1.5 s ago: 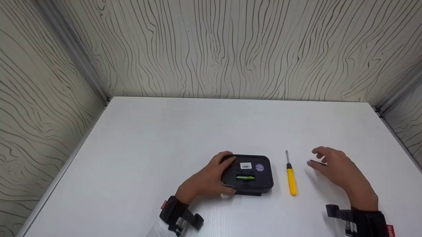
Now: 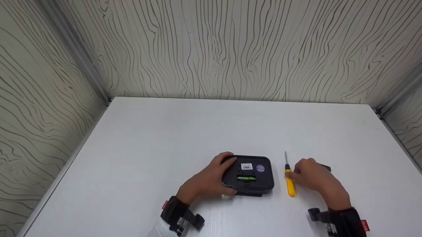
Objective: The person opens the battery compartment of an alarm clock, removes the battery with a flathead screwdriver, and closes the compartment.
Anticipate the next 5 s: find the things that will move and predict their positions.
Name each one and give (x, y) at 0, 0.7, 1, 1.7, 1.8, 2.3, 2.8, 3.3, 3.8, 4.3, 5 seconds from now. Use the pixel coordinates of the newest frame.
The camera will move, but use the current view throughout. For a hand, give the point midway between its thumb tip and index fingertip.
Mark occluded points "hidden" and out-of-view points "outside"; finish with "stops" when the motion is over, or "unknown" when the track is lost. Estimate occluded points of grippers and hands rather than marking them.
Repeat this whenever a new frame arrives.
yellow flathead screwdriver: (289, 176) (291, 175) (295, 169) (301, 149) (301, 149) (295, 150) (287, 155) (276, 165) (269, 171) (263, 171) (266, 170)
right hand: (295, 184) (296, 183) (301, 178) (306, 159) (306, 159) (302, 159) (296, 163) (283, 171) (274, 178) (265, 177) (271, 174)

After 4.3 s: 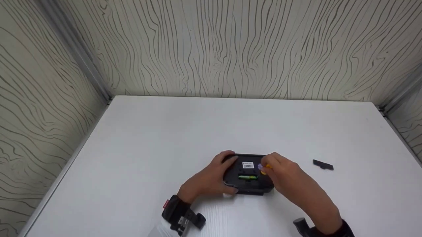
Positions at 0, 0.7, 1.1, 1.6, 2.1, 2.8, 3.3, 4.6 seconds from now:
yellow flathead screwdriver: (265, 169) (268, 168) (276, 165) (278, 163) (282, 159) (291, 149) (303, 143) (309, 156)
right hand: (267, 176) (273, 172) (282, 169) (285, 167) (289, 167) (299, 154) (310, 154) (314, 165)

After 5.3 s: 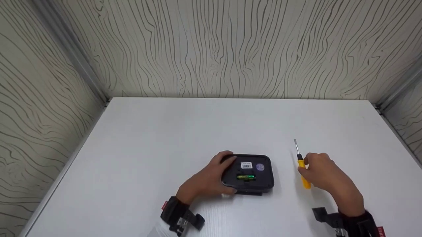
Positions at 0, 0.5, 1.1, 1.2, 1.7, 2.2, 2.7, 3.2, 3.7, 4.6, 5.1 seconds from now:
yellow flathead screwdriver: (302, 166) (298, 171) (297, 174) (296, 174) (288, 175) stops
green battery: (246, 177) (246, 177) (246, 177) (246, 177) (246, 177) (246, 177) hidden hidden hidden hidden (235, 174)
left hand: (241, 178) (242, 178) (242, 178) (241, 178) (242, 179) (250, 183) (261, 191) (260, 192) (258, 189) (253, 179) (238, 178)
right hand: (306, 173) (304, 179) (302, 180) (302, 180) (301, 174) (304, 151) (307, 147) (307, 149) stops

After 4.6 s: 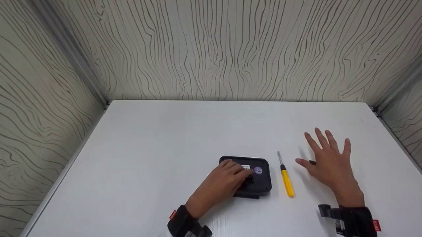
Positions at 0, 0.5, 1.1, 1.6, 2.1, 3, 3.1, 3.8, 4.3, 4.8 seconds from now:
green battery: hidden (234, 175) (221, 168) (204, 161) (190, 162) (176, 169) stops
left hand: (252, 181) (237, 180) (224, 173) (205, 168) (190, 169) (175, 174) (175, 174) (176, 174) (180, 172) (200, 168)

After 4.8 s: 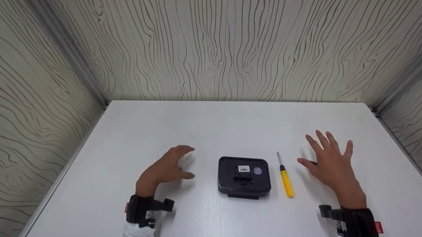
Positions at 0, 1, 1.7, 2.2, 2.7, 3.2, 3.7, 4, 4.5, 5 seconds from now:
black battery cover: (315, 163) (315, 163) (315, 163) (315, 163) (318, 165) (317, 164) (315, 162) (315, 161) (313, 159) (308, 154)
left hand: (199, 168) (233, 181) (240, 185) stops

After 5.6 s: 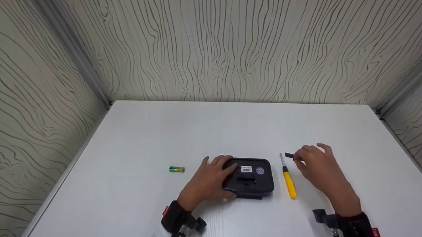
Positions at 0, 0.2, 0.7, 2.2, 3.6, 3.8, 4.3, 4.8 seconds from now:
black battery cover: (292, 156) (283, 158) (264, 167) (245, 178) stops
right hand: (302, 167) (293, 170) (275, 176) (253, 189) (251, 186) (251, 188) (252, 182) (261, 179)

